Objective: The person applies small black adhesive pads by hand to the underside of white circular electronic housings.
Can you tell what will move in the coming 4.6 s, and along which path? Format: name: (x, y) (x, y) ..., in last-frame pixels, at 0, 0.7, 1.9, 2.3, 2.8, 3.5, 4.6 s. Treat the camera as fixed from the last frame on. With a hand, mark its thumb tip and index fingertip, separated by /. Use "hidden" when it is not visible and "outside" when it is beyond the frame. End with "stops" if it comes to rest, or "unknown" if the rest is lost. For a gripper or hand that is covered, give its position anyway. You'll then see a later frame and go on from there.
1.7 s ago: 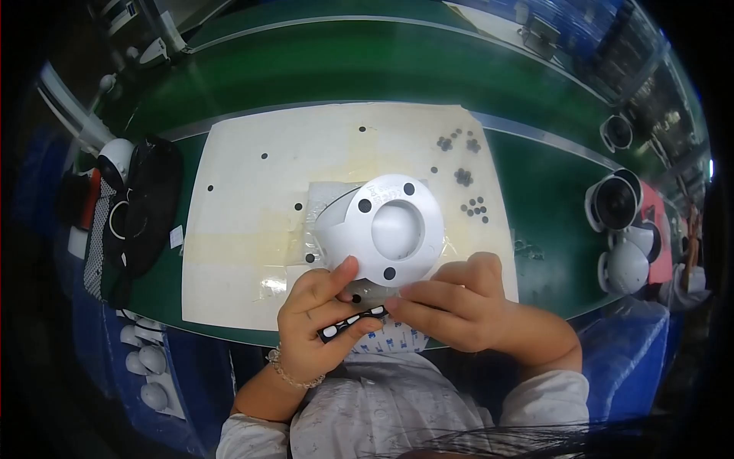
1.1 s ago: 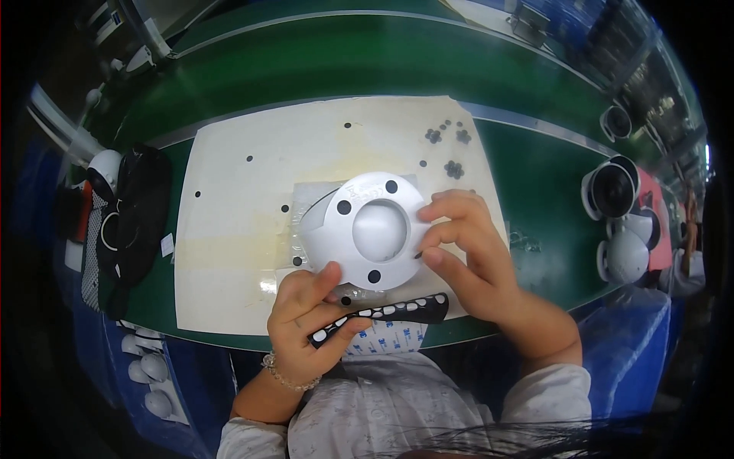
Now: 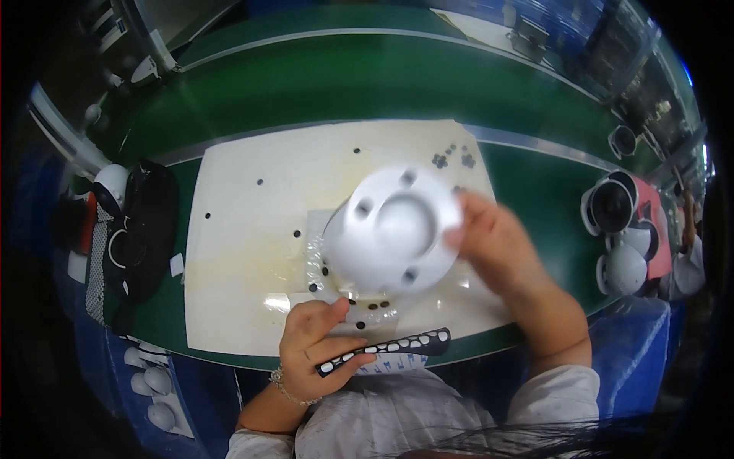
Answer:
black adhesive pad sheet: (384, 348) (378, 348) (358, 350) (361, 365) (347, 356) (352, 343) (354, 351)
white round camera housing: (392, 229) (572, 125) stops
white round camera housing: (607, 207) (607, 207) (379, 280) (379, 270) stops
left hand: (366, 351)/(358, 337) (362, 349)/(351, 338) (342, 354)/(330, 345) (345, 369)/(328, 362) (326, 362)/(309, 347) (334, 357)/(318, 351) (336, 355)/(324, 350)
right hand: (440, 231)/(430, 219) (496, 188)/(505, 174) (421, 328)/(423, 284) (417, 356)/(413, 337) (417, 348)/(417, 314) (424, 363)/(454, 346) (408, 352)/(415, 363)

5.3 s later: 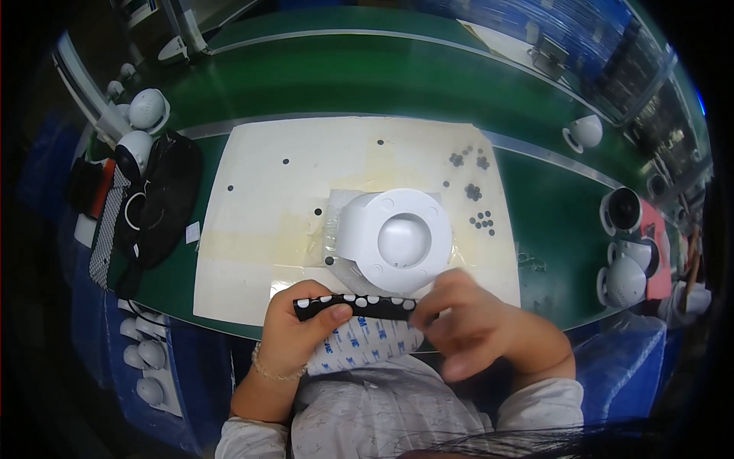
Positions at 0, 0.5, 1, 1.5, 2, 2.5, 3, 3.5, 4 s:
black adhesive pad sheet: (361, 306) (393, 309) stops
left hand: (349, 311)/(339, 309) (378, 317)/(377, 302) (374, 315)/(376, 302) (373, 314)/(378, 300) (373, 312)/(378, 298) (372, 311)/(375, 299) (373, 309)/(376, 295) (372, 309)/(373, 298) (372, 308)/(372, 299)
right hand: (427, 346)/(431, 364) (416, 217)/(420, 119) (413, 220)/(427, 119) (414, 215)/(440, 116) (414, 221)/(438, 117) (421, 231)/(455, 139) (414, 213)/(443, 120) (442, 223)/(465, 153) (448, 221)/(463, 158)

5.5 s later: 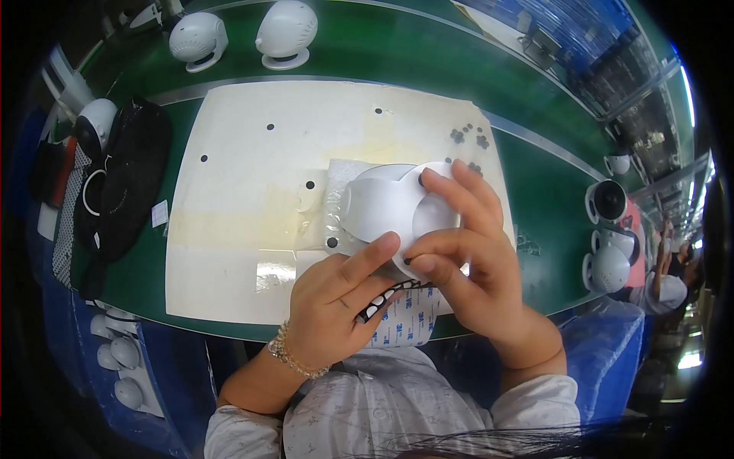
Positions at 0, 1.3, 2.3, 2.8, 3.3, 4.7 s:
black adhesive pad sheet: (396, 293) (403, 324) (388, 294) (378, 292) (369, 291) (365, 293)
white round camera housing: (401, 212) (410, 216) (404, 209) (409, 209) (481, 126) (578, 99)
white round camera housing: (287, 33) (287, 33) (287, 33) (287, 33) (287, 33) (388, 203)
left hand: (383, 295)/(389, 281) (374, 334)/(375, 314) (370, 302)/(365, 285) unknown
right hand: (421, 265)/(416, 255) (433, 330)/(435, 301) (441, 262)/(440, 255) (442, 277)/(449, 249) (518, 134)/(506, 126) (430, 196)/(419, 194)

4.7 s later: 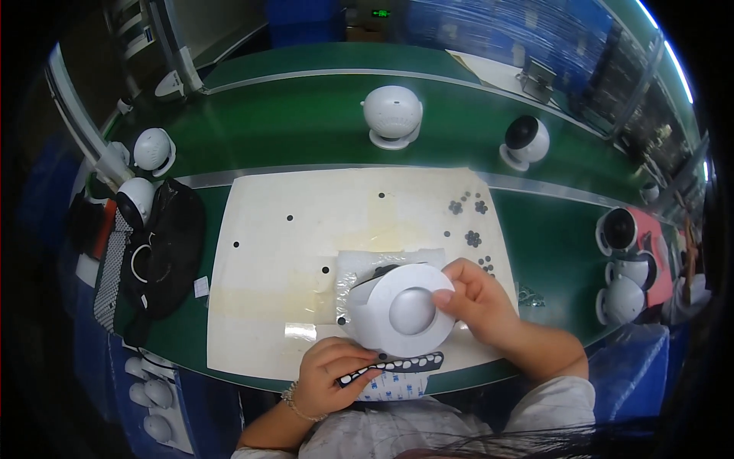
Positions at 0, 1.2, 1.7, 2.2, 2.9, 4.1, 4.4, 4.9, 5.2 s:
black adhesive pad sheet: (390, 366) (386, 370) (388, 397) (393, 395) (390, 390) (403, 366) stops
white round camera housing: (401, 310) (396, 301) (396, 301) (396, 301) (396, 301) (382, 310) (397, 306) stops
white round camera housing: (392, 116) (560, 234) stops
left hand: (377, 372)/(372, 362) (370, 378)/(359, 372) (374, 402)/(362, 398) (371, 402)/(361, 395) (381, 394)/(371, 391) (385, 376)/(384, 366) (386, 374)/(381, 365) stops
right hand: (439, 291)/(430, 287) (529, 265)/(559, 231) (435, 396)/(433, 394) (444, 390)/(447, 368) (421, 412)/(426, 404) (401, 295)/(387, 233) (424, 320)/(406, 290) (417, 343)/(412, 295) (417, 352)/(406, 314)

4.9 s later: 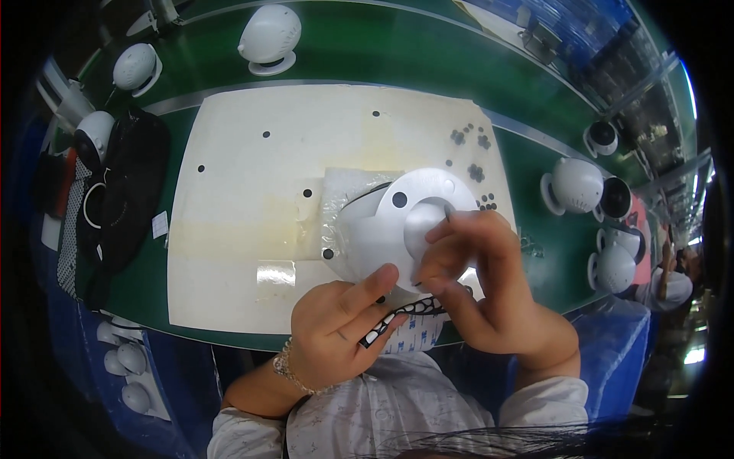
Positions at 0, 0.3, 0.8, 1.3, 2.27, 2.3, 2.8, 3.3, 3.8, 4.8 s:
black adhesive pad sheet: (411, 310) (410, 309) (413, 308) (415, 309) (413, 332) (411, 333) (406, 339) (419, 333) (418, 326) (413, 329)
white round camera housing: (407, 232) (407, 232) (411, 232) (417, 230) (420, 228) (420, 229) (419, 231) (425, 225) (425, 226) (422, 30)
left hand: (393, 318)/(383, 312) (391, 318)/(383, 313) (392, 319)/(386, 310) (388, 317)/(384, 309) (402, 339)/(389, 324) (403, 341)/(390, 325) (410, 350)/(394, 326) (405, 344)/(389, 320) (404, 334)/(383, 317) (402, 336)/(387, 323)
right hand: (440, 283)/(447, 215) (438, 293)/(438, 241) (476, 283)/(481, 254) (470, 263)/(469, 256) (439, 337)/(436, 317) (438, 338)/(435, 318) (438, 338)/(437, 330) (471, 206)/(472, 196) (461, 198)/(458, 197) (403, 74)/(407, 69)

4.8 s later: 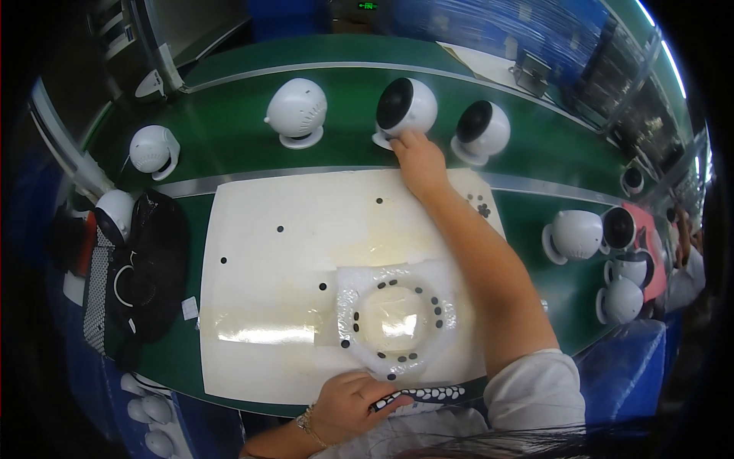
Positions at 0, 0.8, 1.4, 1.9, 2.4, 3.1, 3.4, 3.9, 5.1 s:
black adhesive pad sheet: (416, 396) (408, 379) (407, 396) (414, 401) (412, 404) (407, 409) (407, 414) (400, 417) (407, 387)
white round camera housing: (405, 112) (539, 167) stops
white round camera housing: (482, 132) (478, 183) (411, 332) (411, 329) (411, 329) (411, 329) (411, 329) (411, 329) (405, 330)
left hand: (407, 402)/(393, 393) (390, 392)/(383, 379) (384, 398)/(373, 393) (404, 412)/(382, 402) (412, 414)/(384, 410) (416, 421)/(392, 411) (420, 417)/(400, 407) (401, 414)/(394, 402) (393, 398)/(387, 386)
right hand: (394, 152)/(397, 146) (506, 173)/(503, 166) (438, 400)/(456, 351) (441, 403)/(429, 395) (439, 405)/(432, 398) (442, 421)/(432, 433) (434, 420)/(425, 420) (438, 430)/(411, 444) (463, 335)/(442, 319)

